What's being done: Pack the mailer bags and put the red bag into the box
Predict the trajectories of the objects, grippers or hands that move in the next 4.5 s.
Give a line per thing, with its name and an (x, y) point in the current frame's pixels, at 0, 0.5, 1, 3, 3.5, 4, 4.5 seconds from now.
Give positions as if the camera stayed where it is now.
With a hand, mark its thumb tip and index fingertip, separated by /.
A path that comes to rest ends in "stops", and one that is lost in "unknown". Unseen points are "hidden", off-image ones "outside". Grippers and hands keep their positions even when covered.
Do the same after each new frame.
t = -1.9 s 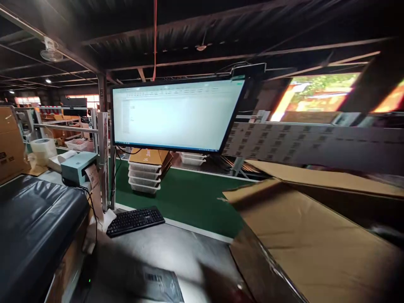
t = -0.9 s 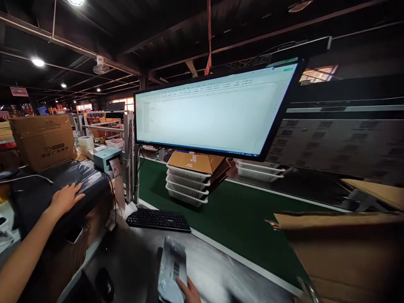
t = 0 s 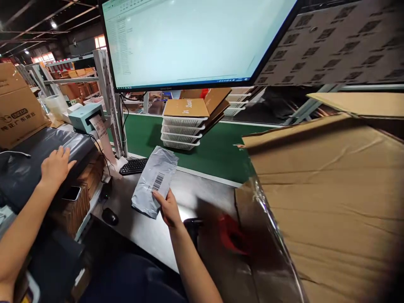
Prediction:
gray barcoded parcel: (155, 181) (131, 190) (118, 197) hidden hidden hidden hidden
black plastic mailer bag: (47, 157) (37, 162) (45, 161) (148, 191) (145, 198) (160, 190) (158, 207)
left hand: (70, 159)/(66, 151) (70, 158)/(69, 158) (74, 163)/(75, 166) (129, 219)/(131, 201) unknown
right hand: (153, 191)/(155, 183) (142, 191)/(143, 184) (128, 197)/(127, 190) unknown

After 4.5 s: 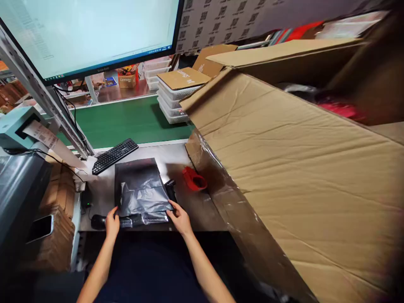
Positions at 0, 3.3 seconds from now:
left hand: (115, 216)/(117, 208) (112, 229)/(122, 216)

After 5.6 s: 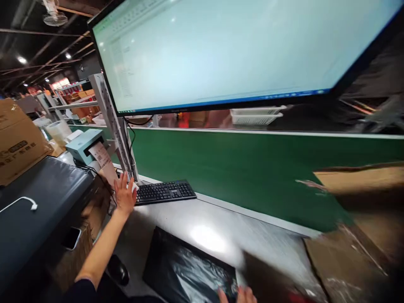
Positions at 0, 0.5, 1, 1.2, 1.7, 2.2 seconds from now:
white shipping label: (99, 153) (98, 152) (110, 154) (164, 225) (181, 269) (169, 274)
left hand: (135, 189)/(133, 179) (91, 148)/(91, 146) (118, 163)/(117, 162) (176, 242)/(172, 242) (168, 259)/(163, 258) (162, 265)/(161, 247)

